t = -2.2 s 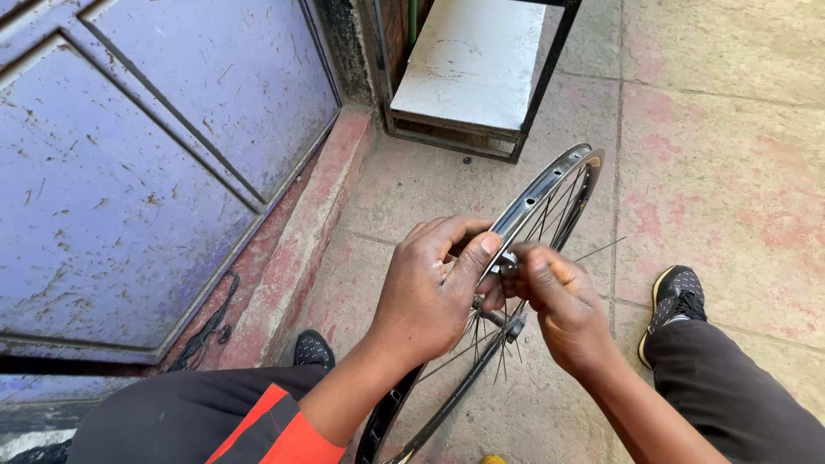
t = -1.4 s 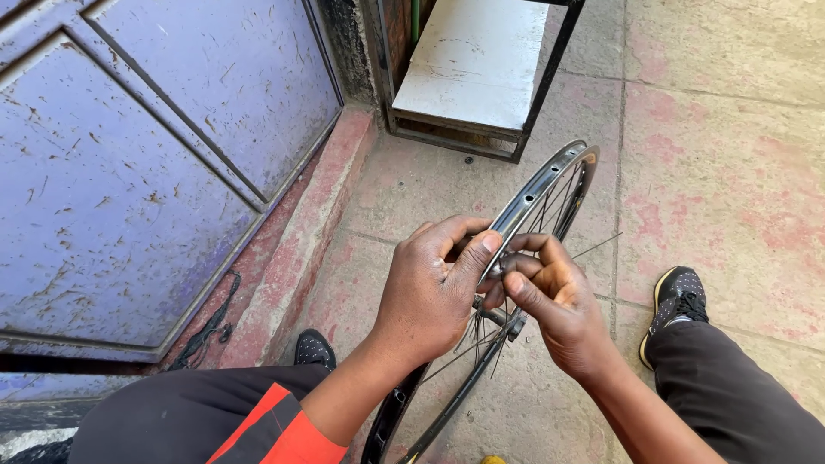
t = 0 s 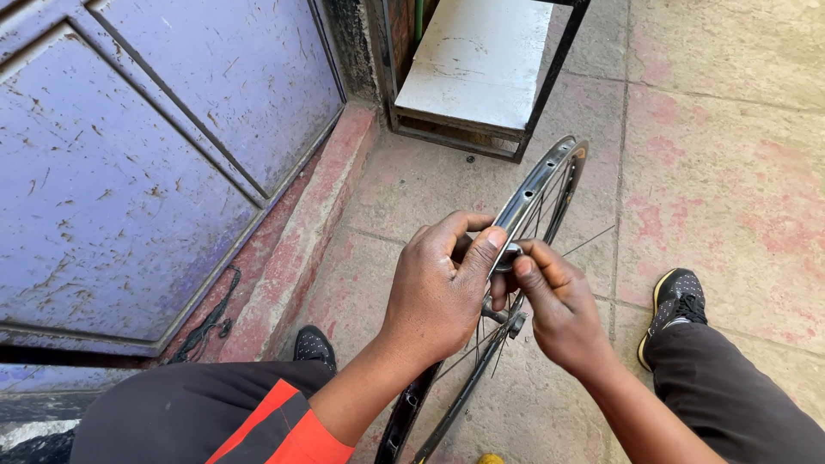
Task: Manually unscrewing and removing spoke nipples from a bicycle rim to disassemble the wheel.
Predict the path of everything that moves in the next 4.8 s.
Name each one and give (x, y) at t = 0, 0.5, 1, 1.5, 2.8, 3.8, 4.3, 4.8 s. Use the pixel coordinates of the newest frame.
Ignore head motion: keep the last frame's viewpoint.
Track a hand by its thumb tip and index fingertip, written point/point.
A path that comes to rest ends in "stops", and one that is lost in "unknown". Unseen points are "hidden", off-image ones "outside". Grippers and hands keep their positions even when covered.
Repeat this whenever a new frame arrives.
right hand: (520, 259)/(494, 261) (498, 286)/(511, 242) (502, 274)/(502, 251) (496, 279)/(507, 255) (511, 273)/(515, 256) (505, 281)/(505, 255) (525, 250)/(511, 262) (503, 287)/(513, 250)

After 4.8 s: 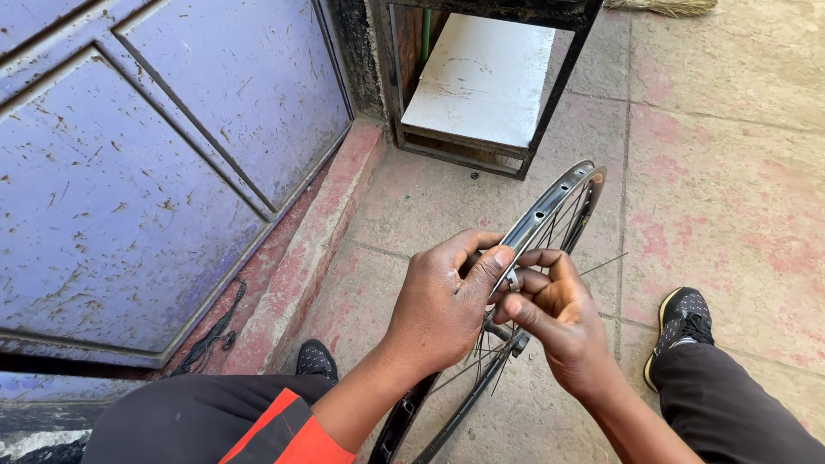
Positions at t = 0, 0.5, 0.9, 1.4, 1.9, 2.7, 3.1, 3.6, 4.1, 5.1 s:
black spoked bicycle wheel: (495, 326) (501, 329) (496, 326) (494, 324) (476, 316) (471, 316) (477, 318) stops
small silver spoke wrench: (512, 278) (527, 280) (512, 282) (511, 282) (484, 277) (475, 276) (494, 269) (491, 281) (499, 286) (503, 282)
left hand: (504, 250)/(513, 255) (512, 256)/(521, 250) (506, 252)/(516, 249) (497, 257)/(503, 252) (470, 253)/(477, 243) (461, 251)/(467, 246) (469, 253)/(482, 253) (472, 257)/(479, 246) (479, 262)/(488, 253) (484, 259)/(494, 259)
right hand: (508, 303)/(518, 267) (522, 277)/(527, 269) (511, 299)/(516, 269) (509, 270)/(516, 275) (475, 298)/(480, 270) (485, 286)/(467, 278) (511, 260)/(479, 296) (495, 272)/(487, 279) (511, 270)/(485, 287) (512, 263)/(489, 285)

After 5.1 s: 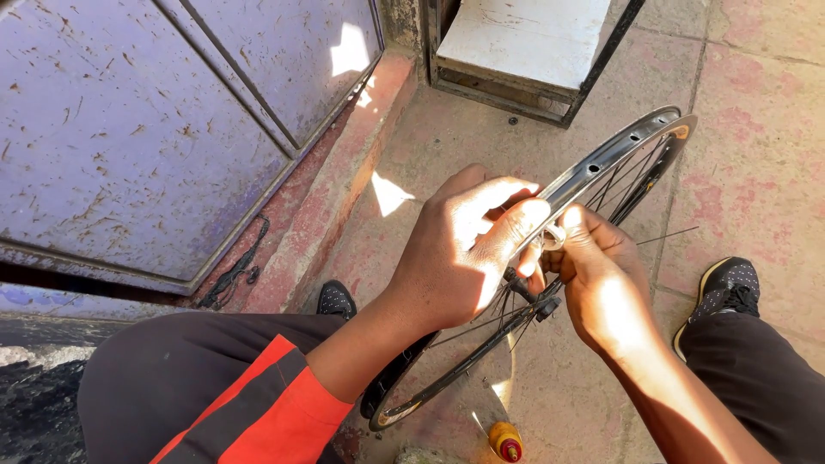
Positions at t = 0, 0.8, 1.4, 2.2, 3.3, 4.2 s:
black spoked bicycle wheel: (526, 276) (550, 285) (561, 289) (564, 292) (525, 268) (568, 277)
small silver spoke wrench: (552, 236) (578, 251) (590, 252) (593, 250) (497, 326) (575, 249)
left hand: (539, 206)/(548, 207) (581, 215)/(583, 214) (604, 223)/(609, 235) (605, 212)/(601, 240) (537, 151)/(524, 200) (587, 268)/(550, 249)
right hand: (566, 215)/(535, 238) (583, 227)/(566, 226) (598, 270)/(579, 222) (597, 271)/(594, 220) (513, 324)/(496, 347) (577, 256)/(592, 209)

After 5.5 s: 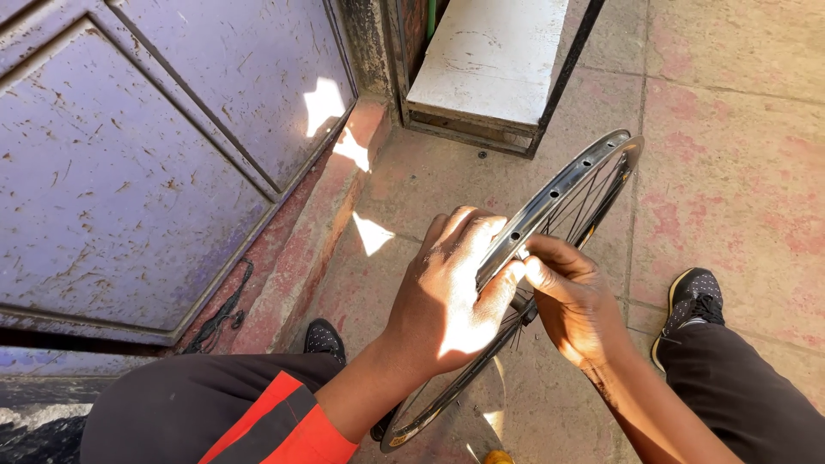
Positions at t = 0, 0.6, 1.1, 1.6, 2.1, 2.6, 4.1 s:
small silver spoke wrench: (522, 255) (536, 261) (550, 265) (543, 261) hidden hidden (543, 260)
left hand: (513, 265)/(509, 231) (539, 276)/(531, 219) (554, 277)/(547, 237) (546, 273)/(540, 232) (545, 269)/(551, 230) (550, 271)/(534, 227) (548, 273)/(546, 220)
right hand: (534, 269)/(529, 241) (543, 256)/(528, 239) (550, 244)/(548, 245) (538, 277)/(543, 256) (569, 253)/(574, 298) (552, 252)/(540, 242) (541, 276)/(536, 251)

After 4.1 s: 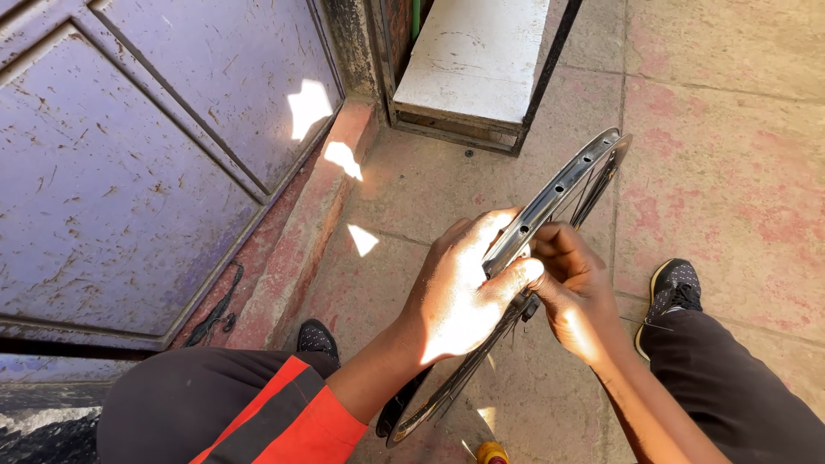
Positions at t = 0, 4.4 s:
left hand: (529, 264)/(526, 215) (525, 269)/(504, 254)

